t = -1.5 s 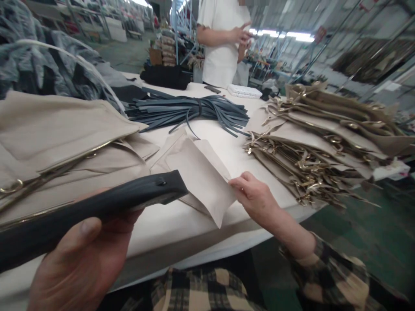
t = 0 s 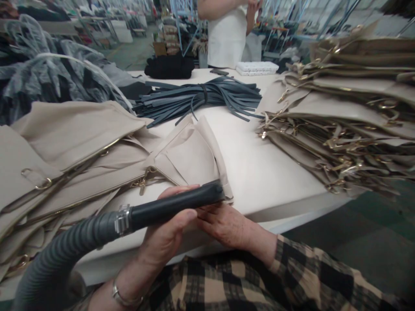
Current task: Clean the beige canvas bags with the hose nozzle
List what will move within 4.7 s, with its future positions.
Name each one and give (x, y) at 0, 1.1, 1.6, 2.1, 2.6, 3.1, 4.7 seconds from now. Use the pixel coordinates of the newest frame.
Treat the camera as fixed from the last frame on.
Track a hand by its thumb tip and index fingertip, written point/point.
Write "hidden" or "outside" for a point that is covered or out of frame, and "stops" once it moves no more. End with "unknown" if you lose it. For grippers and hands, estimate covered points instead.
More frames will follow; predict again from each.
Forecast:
black hose nozzle with grey ribbed hose: (174, 205) (77, 230) (81, 227) (84, 225) (131, 156) (172, 146) (188, 135)
beige canvas bag with gold zipper: (193, 160) hidden (183, 145) (187, 174) (190, 192) (192, 195) (191, 188)
left hand: (194, 204)/(187, 187) (74, 233)/(84, 214) unknown

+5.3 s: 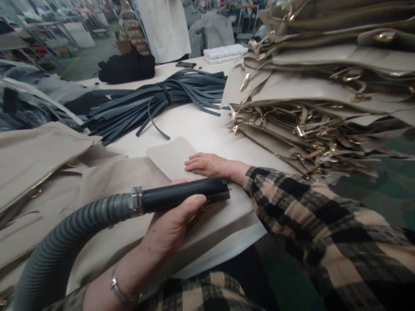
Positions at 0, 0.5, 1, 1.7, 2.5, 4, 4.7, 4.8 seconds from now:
black hose nozzle with grey ribbed hose: (184, 193) (194, 188) (201, 186) (148, 196) (180, 192) (139, 213) (155, 199) (159, 195)
beige canvas bag with gold zipper: (156, 183) (156, 193) (157, 205) (145, 183) (157, 183) (146, 189) (142, 189) (146, 188)
left hand: (203, 197)/(198, 184) (212, 192)/(207, 181) (212, 190)/(208, 180) (157, 192)/(162, 187) (199, 192)/(196, 185) (150, 209)/(150, 202) (164, 195)/(163, 190) (166, 192)/(166, 187)

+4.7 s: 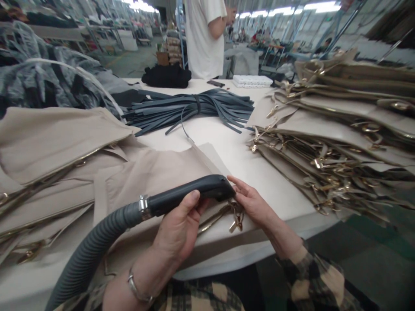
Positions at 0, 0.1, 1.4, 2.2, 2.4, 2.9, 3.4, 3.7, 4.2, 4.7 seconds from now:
black hose nozzle with grey ribbed hose: (189, 191) (193, 189) (177, 204) (169, 141) (172, 149) (169, 143) (184, 172) (206, 193) (189, 186) (190, 196)
beige canvas bag with gold zipper: (169, 181) (172, 181) (170, 189) (186, 201) (186, 205) (184, 205) (188, 205) (185, 178) (185, 197) (182, 184)
left hand: (199, 190)/(195, 186) (202, 188)/(198, 184) (186, 205)/(185, 194) (174, 135)/(168, 137) (177, 141)/(171, 141) (171, 136)/(164, 137) (196, 172)/(192, 168) (223, 196)/(216, 190) (203, 187)/(198, 181) (200, 196)/(197, 191)
right hand: (229, 194)/(222, 178) (229, 195)/(221, 178) (198, 153)/(199, 156) (201, 154)/(198, 152) (201, 154)/(198, 153) (200, 151)/(196, 153) (219, 226)/(212, 208) (224, 232)/(215, 225) (256, 215)/(248, 205) (236, 189)/(235, 180)

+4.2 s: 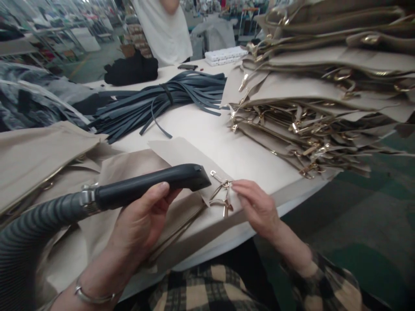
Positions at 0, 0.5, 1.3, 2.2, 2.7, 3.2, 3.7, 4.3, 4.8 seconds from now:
black hose nozzle with grey ribbed hose: (152, 183) (163, 193) (128, 198) (149, 242) (91, 239) (35, 254) (88, 235) (71, 247) outside
beige canvas bag with gold zipper: (162, 194) (162, 183) (147, 213) (146, 201) (129, 188) (128, 195) (127, 196) (127, 197) (133, 227)
left hand: (168, 181)/(165, 175) (172, 191)/(172, 186) (125, 196)/(128, 192) (160, 245)/(166, 221) (75, 251)/(105, 218) (8, 267)/(56, 229) (95, 237)/(103, 221) (92, 249)/(101, 225) outside/(15, 199)
right hand: (239, 195)/(230, 187) (220, 174)/(219, 165) (202, 187)/(198, 187) (208, 186)/(208, 188) (202, 188)/(195, 172) (189, 214)/(174, 208) (184, 225)/(180, 224) (185, 224)/(179, 227) (155, 185)/(151, 184)

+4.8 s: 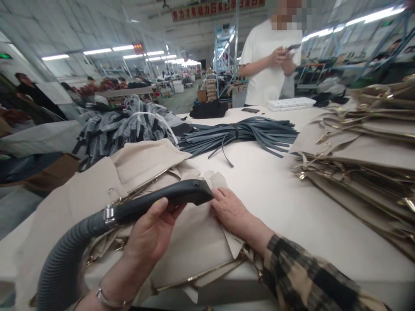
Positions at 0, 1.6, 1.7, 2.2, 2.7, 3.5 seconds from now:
black hose nozzle with grey ribbed hose: (163, 197) (153, 194) (138, 205) (105, 231) (149, 242) (223, 227)
beige canvas bag with gold zipper: (198, 238) (206, 227) (207, 229) (204, 222) (203, 210) (221, 207)
left hand: (168, 194)/(167, 189) (160, 188)/(158, 185) (143, 199)/(144, 193) (102, 226)/(109, 219) (142, 245)/(154, 229) (241, 236)/(234, 222)
right hand: (217, 205)/(212, 203) (247, 188)/(240, 170) (271, 181)/(263, 161) (247, 244)/(235, 241) (264, 247)/(254, 240) (259, 267)/(250, 250)

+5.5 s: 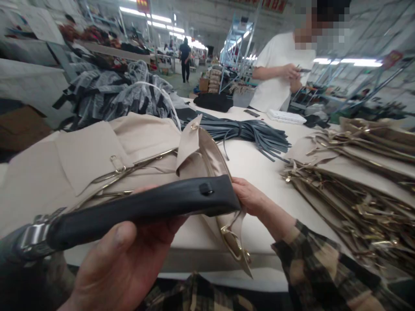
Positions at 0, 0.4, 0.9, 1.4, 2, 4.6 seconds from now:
black hose nozzle with grey ribbed hose: (146, 207) (155, 212) (158, 181) (159, 162) (168, 202) (121, 191)
beige canvas bag with gold zipper: (211, 173) (210, 199) (198, 209) (204, 214) (216, 183) hidden
left hand: (134, 213)/(151, 188) (161, 206)/(157, 202) (162, 178)/(157, 175) (160, 153)/(157, 154) (175, 204)/(173, 196) (130, 184)/(126, 180)
right hand: (222, 187)/(219, 188) (225, 190)/(218, 187) (215, 202)/(211, 192) (219, 197)/(212, 190) (234, 176)/(221, 168) unknown

